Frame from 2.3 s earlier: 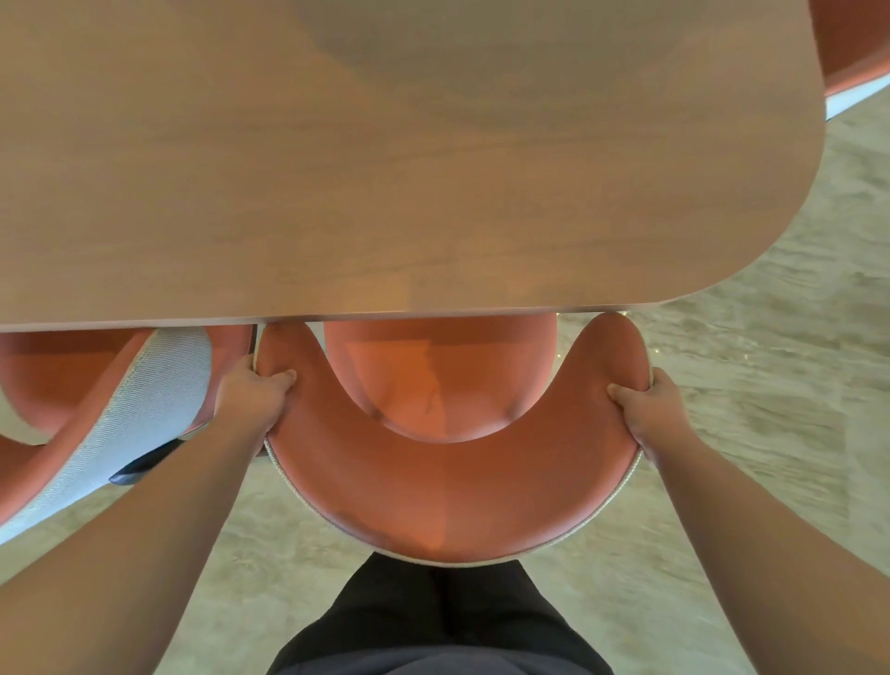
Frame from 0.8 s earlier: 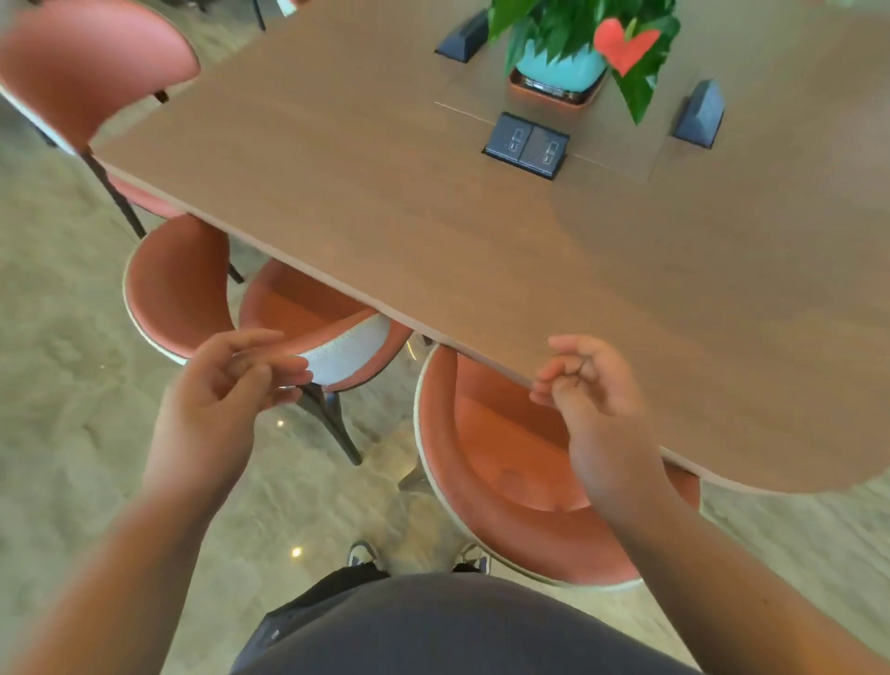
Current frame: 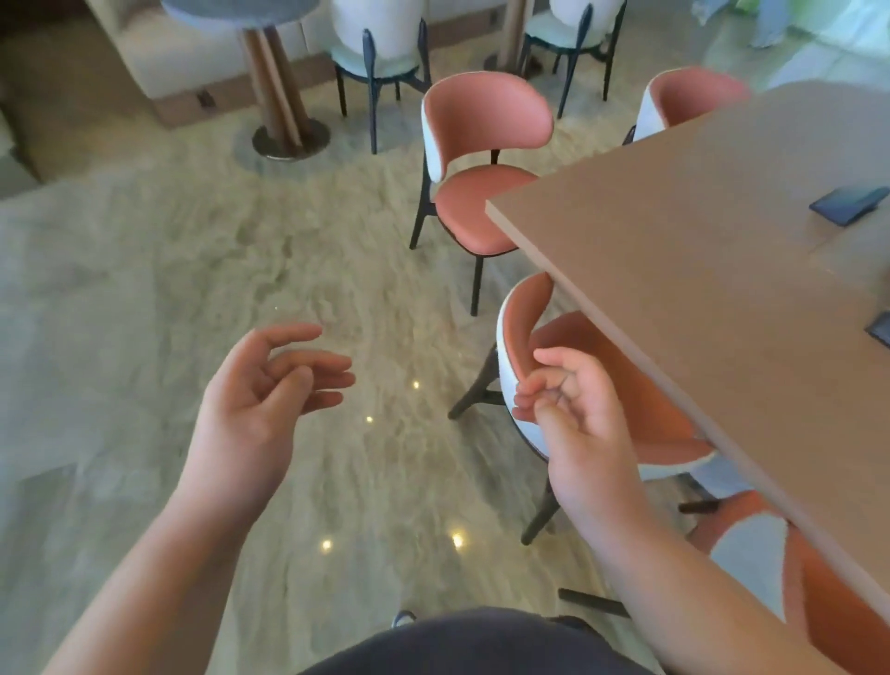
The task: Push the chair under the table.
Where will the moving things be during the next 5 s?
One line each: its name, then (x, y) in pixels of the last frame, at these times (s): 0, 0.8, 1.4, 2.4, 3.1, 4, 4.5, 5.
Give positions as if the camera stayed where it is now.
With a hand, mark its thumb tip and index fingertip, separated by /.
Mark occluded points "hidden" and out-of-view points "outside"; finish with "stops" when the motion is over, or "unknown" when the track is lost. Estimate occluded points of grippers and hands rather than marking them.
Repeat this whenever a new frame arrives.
left hand: (294, 371)/(313, 332) (292, 104)/(303, 83) (241, 29)/(250, 7) outside outside (528, 48)/(537, 51) (530, 114)/(548, 117) (539, 117)/(551, 123)
right hand: (541, 405)/(531, 364) (443, 132)/(430, 102) (356, 54)/(344, 25) outside outside (447, 85)/(454, 89) (445, 132)/(429, 142) (445, 134)/(441, 136)

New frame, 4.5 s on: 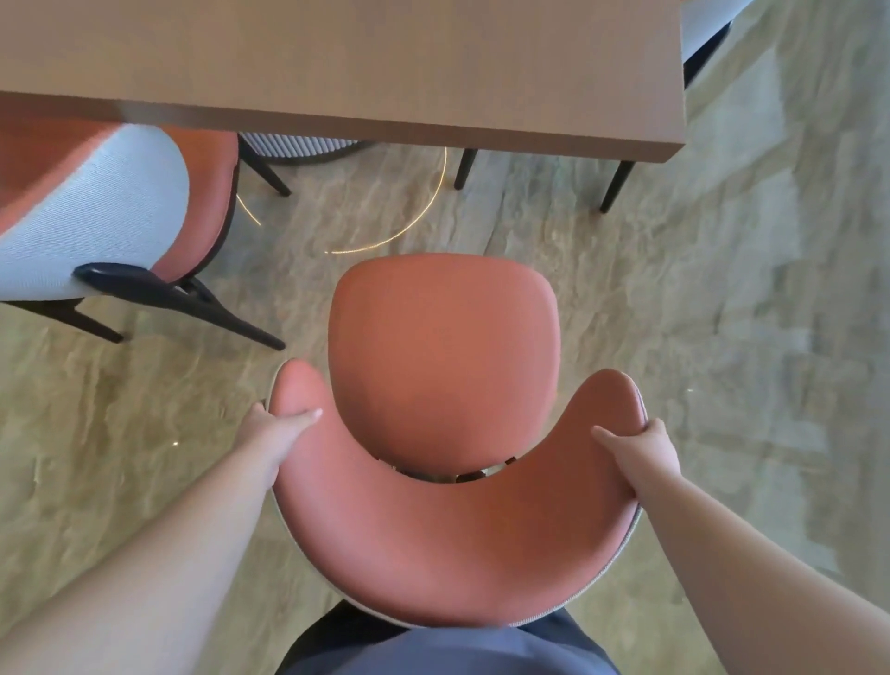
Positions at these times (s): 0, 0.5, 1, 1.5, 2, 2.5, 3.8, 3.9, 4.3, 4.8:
coral chair with curved backrest: (449, 448) (441, 441) (433, 361) (433, 308) (417, 294) (419, 214) stops
left hand: (324, 408)/(258, 404) (294, 400)/(264, 387) (276, 290)/(249, 280) (285, 197)/(251, 192) (278, 174)/(265, 167) (235, 123)/(240, 110) unknown
right hand: (591, 428)/(629, 430) (602, 416)/(616, 409) (599, 310)/(613, 305) (580, 218)/(594, 216) (563, 196)/(576, 194) (582, 115)/(586, 105) unknown

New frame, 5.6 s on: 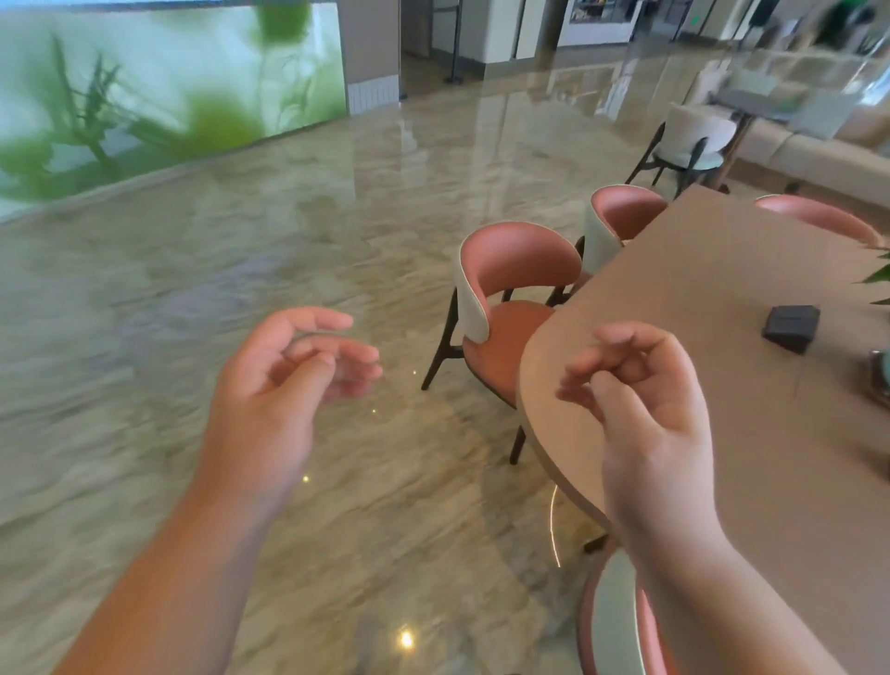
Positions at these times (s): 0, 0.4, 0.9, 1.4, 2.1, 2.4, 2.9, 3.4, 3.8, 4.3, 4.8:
coral chair with curved backrest: (512, 303) (512, 303) (512, 303) (512, 303) (512, 303) (512, 303) (512, 303) (512, 303) (504, 279) (502, 287) (512, 283)
left hand: (324, 356)/(344, 323) (287, 225)/(300, 195) (328, 137)/(340, 118) (355, 110)/(363, 99) (453, 85)/(462, 78) (496, 90)/(505, 88) (561, 127)/(567, 125) (561, 200)/(566, 203) (559, 248)/(571, 250) (560, 261)/(565, 261) (578, 260)/(580, 259)
right hand: (604, 386)/(595, 348) (475, 248)/(466, 219) (451, 159)/(445, 139) (435, 130)/(432, 115) (493, 123)/(495, 110) (520, 125)/(524, 113) (541, 144)/(550, 135) (507, 223)/(517, 221) (490, 290)/(480, 307) (482, 304)/(472, 313) (504, 310)/(498, 319)

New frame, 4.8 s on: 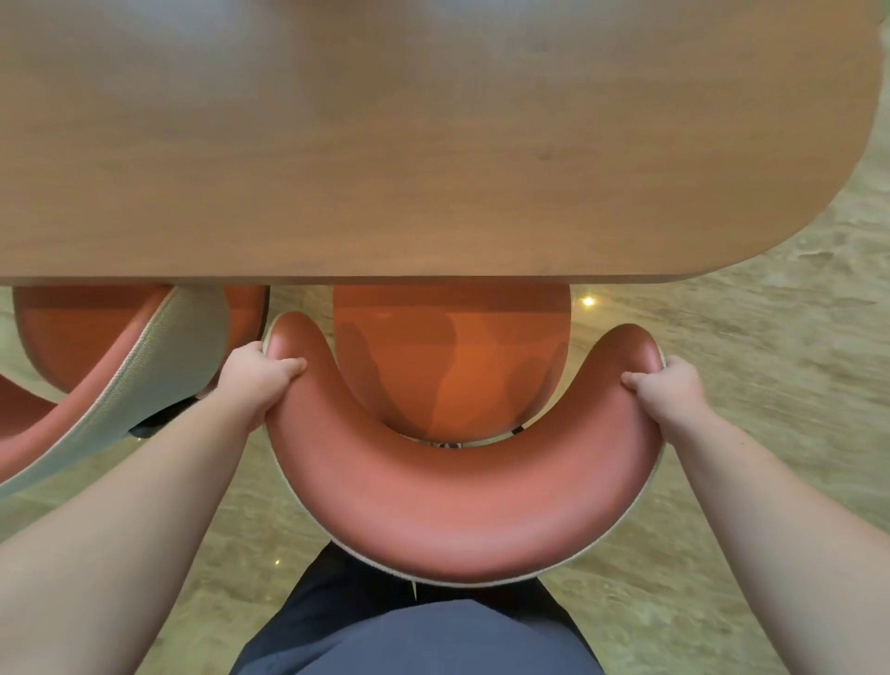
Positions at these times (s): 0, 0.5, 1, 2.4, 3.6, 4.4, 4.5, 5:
coral chair with curved backrest: (456, 445) (446, 411) (445, 404) (426, 388) (426, 388) (453, 403) stops
left hand: (302, 360)/(285, 360) (295, 316)/(275, 323) (276, 318)/(259, 306) unknown
right hand: (620, 376)/(638, 372) (601, 319)/(618, 317) (611, 311)/(626, 308) unknown

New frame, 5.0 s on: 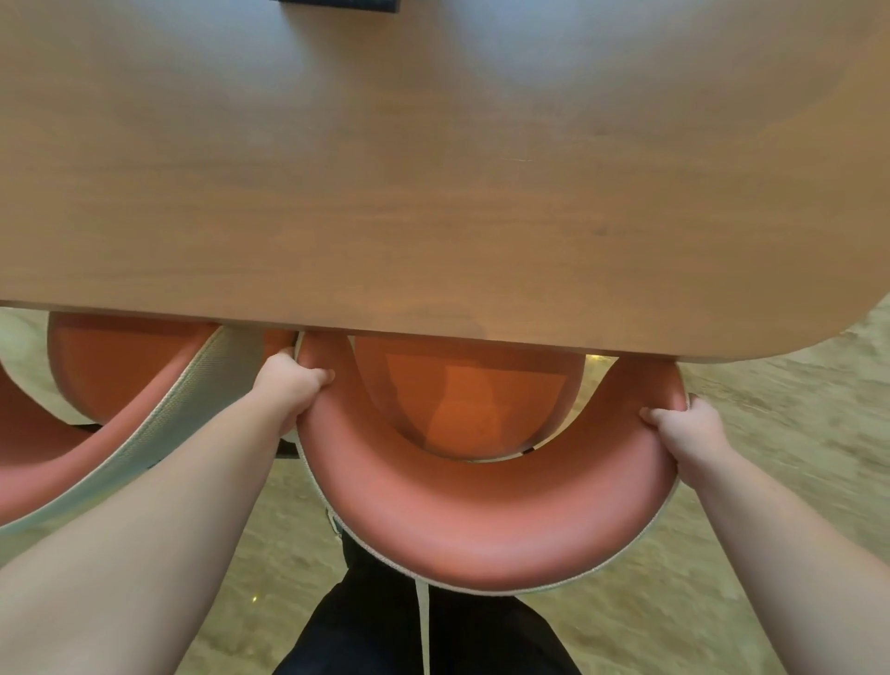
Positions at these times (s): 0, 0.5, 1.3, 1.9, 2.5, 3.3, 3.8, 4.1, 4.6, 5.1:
coral chair with curved backrest: (480, 470) (444, 470) (431, 464) (427, 475) stops
left hand: (332, 370)/(312, 360) (290, 371)/(272, 367) (288, 357)/(262, 367) (39, 528)/(65, 490) unknown
right hand: (638, 411)/(659, 405) (606, 411)/(625, 407) (583, 396)/(615, 399) (529, 484)/(501, 450) outside unknown

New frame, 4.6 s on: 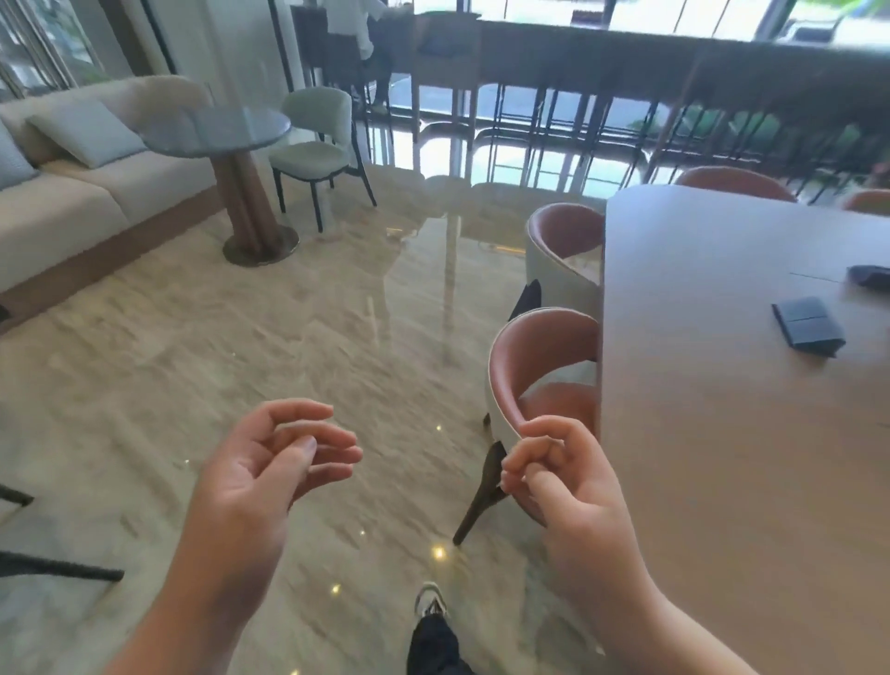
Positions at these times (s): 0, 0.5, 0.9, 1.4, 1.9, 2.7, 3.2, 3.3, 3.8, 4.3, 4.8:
coral chair with curved backrest: (545, 383) (545, 383) (545, 383) (545, 383) (545, 383) (527, 374) (526, 376) (523, 374) (526, 376) (540, 353) (540, 353)
left hand: (299, 436)/(322, 415) (334, 202)/(347, 187) (379, 155)/(388, 143) (456, 148)/(466, 138) (574, 210)/(585, 206) (579, 336)/(576, 330) (575, 332)/(583, 329) (572, 330)/(579, 327) (581, 329)/(581, 327) (583, 262)/(591, 267) (573, 197)/(583, 197)
right hand: (532, 474)/(519, 443) (460, 247)/(455, 223) (452, 192)/(453, 175) (480, 199)/(485, 182) (579, 291)/(594, 280) (564, 455)/(553, 491) (554, 464)/(555, 493) (553, 460)/(553, 493) (560, 458)/(558, 487) (562, 367)/(581, 367) (558, 260)/(572, 253)

